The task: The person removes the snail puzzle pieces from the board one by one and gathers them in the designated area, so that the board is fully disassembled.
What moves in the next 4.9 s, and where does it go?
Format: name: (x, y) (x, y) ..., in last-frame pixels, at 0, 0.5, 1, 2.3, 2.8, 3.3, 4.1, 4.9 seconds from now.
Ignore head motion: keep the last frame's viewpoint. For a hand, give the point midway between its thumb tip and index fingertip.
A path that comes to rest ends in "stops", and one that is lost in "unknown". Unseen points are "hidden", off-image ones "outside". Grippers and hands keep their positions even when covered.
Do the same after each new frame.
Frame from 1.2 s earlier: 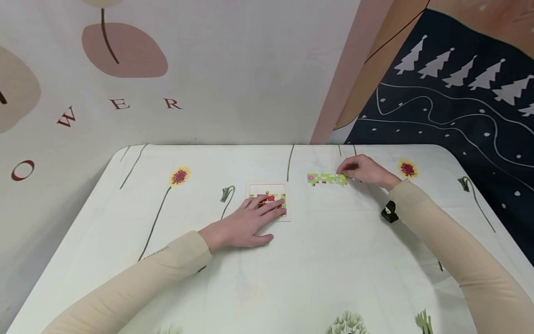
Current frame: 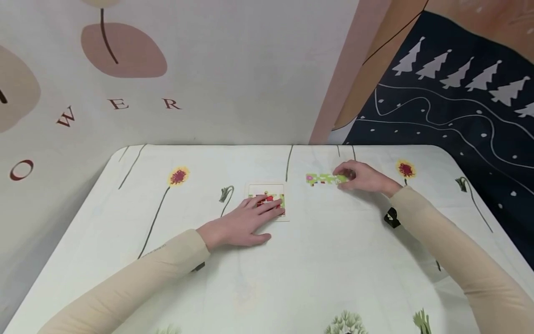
right hand: (330, 180) (319, 175) (304, 183) (277, 196) (277, 197) (275, 196) (275, 193) (286, 192)

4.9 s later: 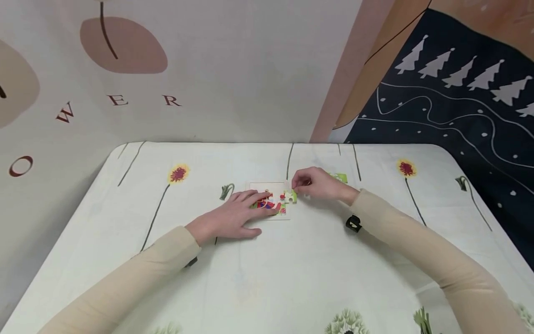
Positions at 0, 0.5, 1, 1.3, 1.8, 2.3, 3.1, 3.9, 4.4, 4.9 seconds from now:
white and green edge puzzle piece: (289, 197) (312, 195) (327, 190) (336, 193) (343, 190) (343, 192) (343, 191) (343, 191) hidden hidden
right hand: (287, 190) (310, 188) (327, 186) (334, 186) (342, 184) (341, 189) (343, 193) (341, 191) (321, 185) (301, 186)

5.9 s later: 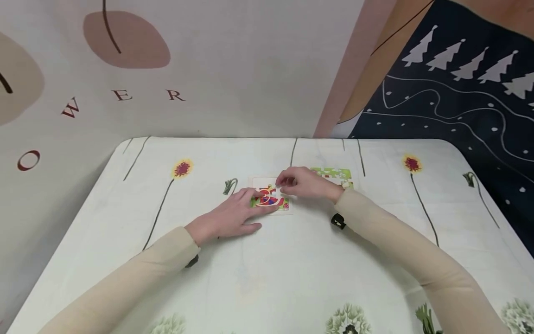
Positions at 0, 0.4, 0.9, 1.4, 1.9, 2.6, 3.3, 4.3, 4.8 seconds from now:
red snail shell center puzzle piece: (270, 194) (270, 194) (271, 193) (270, 192) (281, 188) (312, 184) (328, 184) (332, 185) (332, 186)
right hand: (272, 189) (269, 192) (267, 190) (268, 188) (278, 183) (309, 178) (325, 178) (329, 181) (329, 184)

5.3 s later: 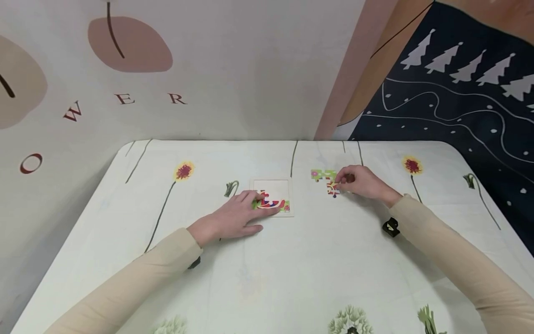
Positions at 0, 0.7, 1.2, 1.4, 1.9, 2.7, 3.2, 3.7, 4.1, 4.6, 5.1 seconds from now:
right hand: (330, 185) (330, 185) (330, 186) (330, 185) (330, 185) (324, 183) (306, 186) (290, 187) (278, 190) (261, 195) (257, 193)

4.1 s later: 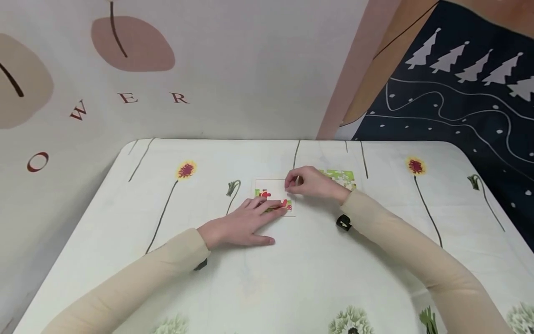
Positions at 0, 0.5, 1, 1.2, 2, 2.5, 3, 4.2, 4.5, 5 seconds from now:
red and green edge puzzle piece: (262, 194) (262, 194) (262, 195) (263, 195) (263, 195) (265, 192) (274, 189) (295, 184) (301, 185) (310, 186)
right hand: (279, 190) (262, 194) (259, 193) (259, 193) (258, 190) (260, 187) (269, 185) (290, 179) (295, 179) (305, 179)

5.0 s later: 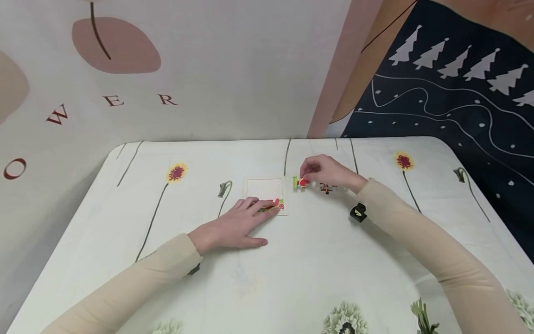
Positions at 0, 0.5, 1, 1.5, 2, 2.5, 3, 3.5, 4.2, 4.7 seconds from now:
red and green edge puzzle piece: (300, 184) (308, 183) (315, 182) (312, 183) (310, 185) (312, 185) (312, 185) (312, 186) hidden hidden
right hand: (295, 177) (302, 177) (311, 176) (307, 177) (305, 180) (307, 180) (306, 180) (305, 178) (290, 186) (278, 196)

